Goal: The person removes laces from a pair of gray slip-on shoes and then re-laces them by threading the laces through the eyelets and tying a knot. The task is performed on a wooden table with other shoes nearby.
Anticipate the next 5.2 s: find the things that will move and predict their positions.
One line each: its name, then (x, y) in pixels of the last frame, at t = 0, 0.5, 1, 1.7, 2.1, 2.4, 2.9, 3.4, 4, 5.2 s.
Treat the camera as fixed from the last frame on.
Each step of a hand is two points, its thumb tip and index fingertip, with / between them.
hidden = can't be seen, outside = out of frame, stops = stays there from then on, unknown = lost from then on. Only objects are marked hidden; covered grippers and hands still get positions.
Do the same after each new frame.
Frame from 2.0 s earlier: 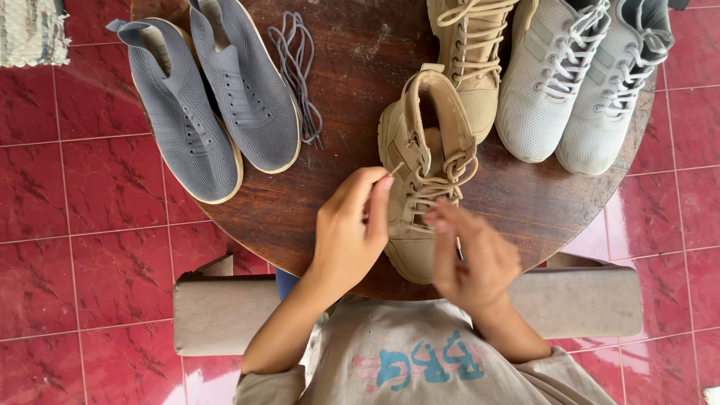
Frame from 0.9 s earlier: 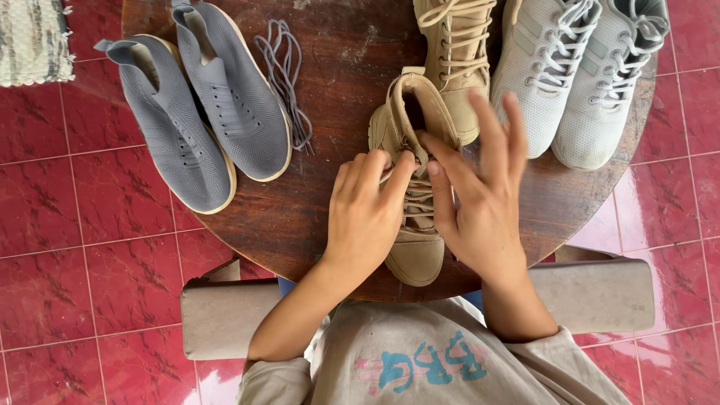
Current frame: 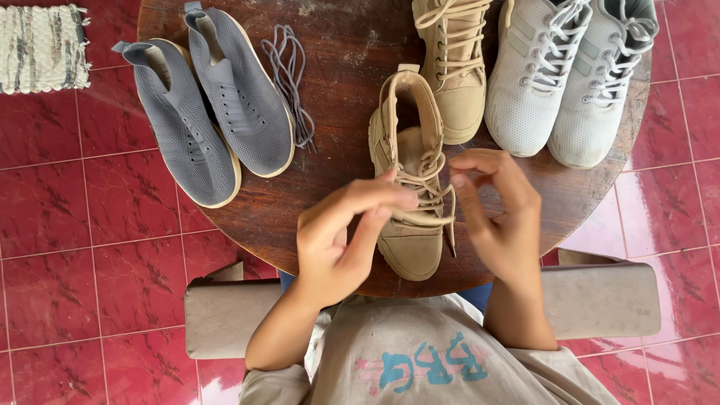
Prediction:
tan lace-up boot: (409, 172) (403, 181) (409, 186) (418, 192) (416, 192) (415, 168) (411, 164) (401, 169) stops
tan bootlace: (421, 197) (409, 198) (421, 200) (426, 206) (413, 175) (413, 175) (413, 175) (413, 167) (417, 175) (407, 192)
left hand: (386, 202)/(402, 195) (332, 196)/(341, 190) (383, 233)/(399, 223) (401, 147)/(404, 148) (406, 166)/(413, 152) (403, 141)/(412, 128) (437, 140)/(433, 131) (416, 173)/(389, 168) (382, 183)/(388, 181) (410, 232)/(418, 221)
right hand: (459, 175)/(460, 167) (452, 190)/(461, 193) (470, 222)/(465, 204) (464, 221)/(462, 206) (478, 200)/(478, 183) (413, 238)/(446, 173) (387, 227)/(432, 182) (428, 169)/(453, 146) (466, 156)/(476, 144) (439, 198)/(434, 186)

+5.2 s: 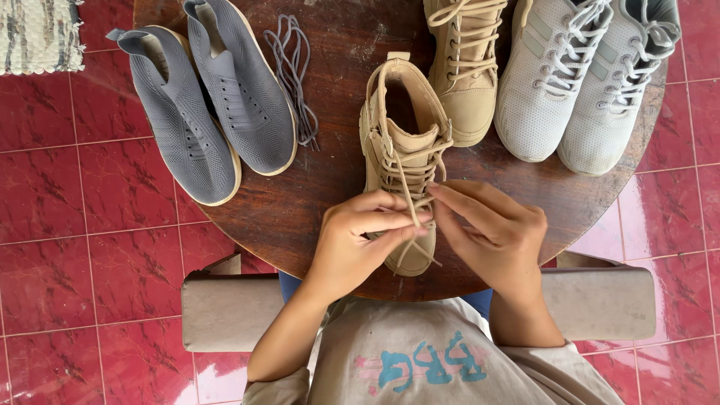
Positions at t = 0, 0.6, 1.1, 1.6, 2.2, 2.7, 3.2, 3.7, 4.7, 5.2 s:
tan lace-up boot: (406, 165) (406, 165) (406, 165) (406, 165) (406, 165) (406, 165) (406, 165) (406, 165) (394, 174) (394, 57)
tan bootlace: (412, 189) (412, 185) (413, 168) (411, 167) (419, 178) (418, 182) (415, 186) (410, 190) (402, 29) (402, 29)
left hand: (413, 231)/(422, 219) (411, 221)/(415, 210) (329, 173)/(332, 155) (344, 207)/(349, 206) (407, 191)/(416, 177) (403, 196)/(417, 183) (412, 196)/(401, 183) (394, 184)/(392, 170) (362, 250)/(342, 218) (295, 240)/(281, 220)
right hand: (444, 197)/(440, 184) (433, 194)/(428, 181) (511, 167)/(497, 177) (478, 170)/(461, 183) (432, 197)/(433, 188) (425, 198)/(440, 190) (414, 204)/(433, 194) (422, 205)/(423, 193) (397, 287)/(419, 259) (369, 182)/(393, 186)

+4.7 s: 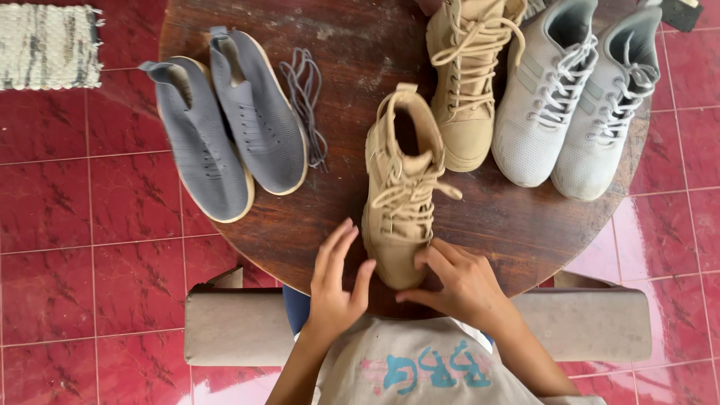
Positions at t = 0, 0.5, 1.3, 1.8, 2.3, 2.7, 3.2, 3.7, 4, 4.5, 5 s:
tan lace-up boot: (403, 189) (406, 87) stops
gray knit slip-on shoe: (260, 113) (260, 113) (287, 142) (349, 179) (350, 145) (380, 174) (437, 219) (429, 219) (429, 219) (429, 219) (414, 236)
gray knit slip-on shoe: (202, 141) (202, 141) (214, 164) (286, 195) (287, 153) (304, 161) stops
gray shoelace: (307, 109) (307, 109) (346, 142) (439, 156) (514, 215) (574, 202) (515, 202) (543, 171) (534, 199) (518, 193) (493, 194)
gray shoelace: (304, 105) (304, 105) (344, 137) (427, 150) (509, 214) (568, 200) (512, 200) (356, 143) (322, 140) (297, 124) (297, 124)
left hand: (370, 260)/(352, 229) (307, 248)/(296, 228) (263, 142)/(250, 113) (320, 170)/(315, 162) (327, 141)/(329, 115) (395, 171)/(393, 166) (435, 231)/(448, 209) (306, 121)/(310, 105) (271, 90)/(273, 78) (447, 254)/(432, 205) (418, 263)/(409, 246)
right hand: (403, 297)/(424, 270) (378, 196)/(401, 200) (362, 192)/(345, 170) (481, 162)/(486, 150) (567, 179)/(580, 179) (677, 176)/(691, 180) (545, 182)/(579, 160) (608, 166)/(620, 166) (619, 207)/(625, 210) (507, 218)/(511, 209) (486, 273)/(491, 259)

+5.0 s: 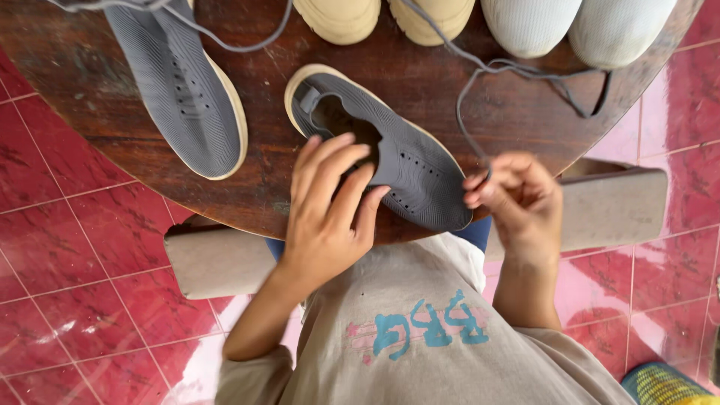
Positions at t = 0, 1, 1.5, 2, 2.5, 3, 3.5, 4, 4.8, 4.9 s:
gray knit slip-on shoe: (382, 151) (386, 153) (397, 157) (386, 157) (386, 158) (384, 164) (381, 161) (373, 155) (366, 157) (366, 156)
gray shoelace: (495, 70) (494, 98) (537, 92) (562, 97) (566, 96) (558, 95) (559, 96) (565, 99) (575, 96) (576, 94)
left hand: (387, 189)/(370, 170) (406, 204)/(374, 186) (413, 200)/(407, 190) (373, 164)/(398, 157) (379, 173)/(407, 162) (387, 179)/(395, 168) (375, 176)/(388, 170) (359, 166)/(364, 173) (358, 176)/(363, 173) (358, 177)/(363, 174)
right hand: (485, 183)/(492, 163) (422, 221)/(428, 216) (413, 15)/outside (472, 182)/(477, 170) (461, 178)/(469, 171) (446, 188)/(450, 172) (441, 190)/(446, 172) (441, 191)/(443, 172) (461, 142)/(473, 132) (461, 142)/(472, 131)

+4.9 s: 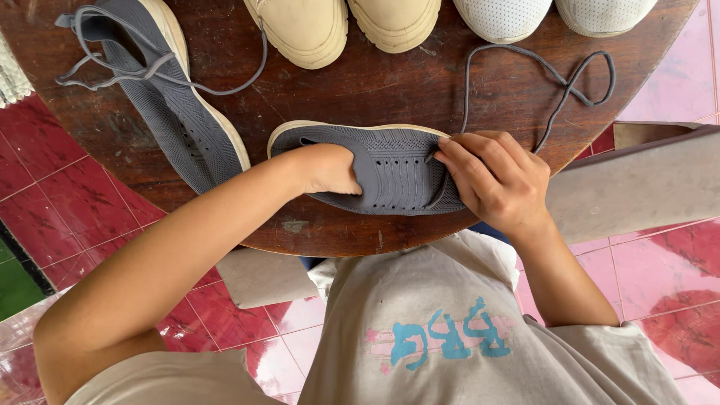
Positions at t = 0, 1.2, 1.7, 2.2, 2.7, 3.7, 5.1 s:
gray knit slip-on shoe: (371, 168) (360, 177) (362, 177) (360, 176) (356, 177) (362, 174) (400, 147)
gray shoelace: (554, 83) (555, 72) (551, 69) (554, 69) (558, 75) (556, 76) (517, 96)
left hand: (362, 190)/(369, 186) (357, 201)/(366, 185) (354, 202)/(362, 193) (353, 201)/(361, 193) (345, 200)/(355, 194) (348, 196)/(360, 192) (341, 171)/(353, 168)
right hand: (440, 149)/(446, 139) (435, 165)/(426, 148) (431, 165)/(422, 152) (429, 167)/(423, 155) (424, 168)/(427, 154) (423, 167)/(428, 153) (487, 141)/(486, 141)

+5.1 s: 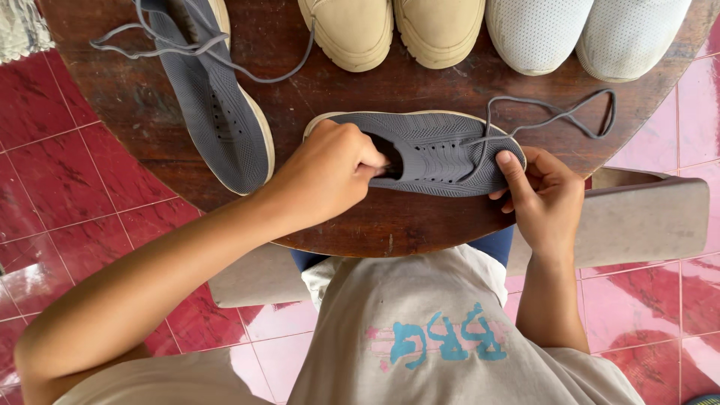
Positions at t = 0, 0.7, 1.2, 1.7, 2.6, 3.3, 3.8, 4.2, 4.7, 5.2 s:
gray knit slip-on shoe: (416, 153) (419, 147) (419, 147) (419, 147) (415, 158) (413, 155) (367, 158) (333, 112) (313, 113) (338, 122)
gray shoelace: (546, 116) (506, 129) (479, 124) (489, 124) (504, 127) (275, 160) (327, 143) (307, 220) (336, 213) (203, 147)
left hand: (367, 168)/(378, 167) (360, 197)/(368, 184) (373, 209)/(360, 171) (364, 190)/(363, 178) (361, 187)/(366, 181) (39, 148)/(52, 145) (287, 175)/(284, 165) (313, 347)/(300, 352) (302, 268)/(295, 265) (173, 223)/(174, 225)
right hand: (503, 155)/(499, 155) (389, 207)/(383, 181) (382, 190)/(377, 175) (382, 185)/(379, 173) (505, 158)/(523, 167) (501, 148)/(517, 165) (439, 213)/(452, 237) (395, 176)/(428, 185) (375, 166)/(369, 125) (401, 180)/(412, 158)

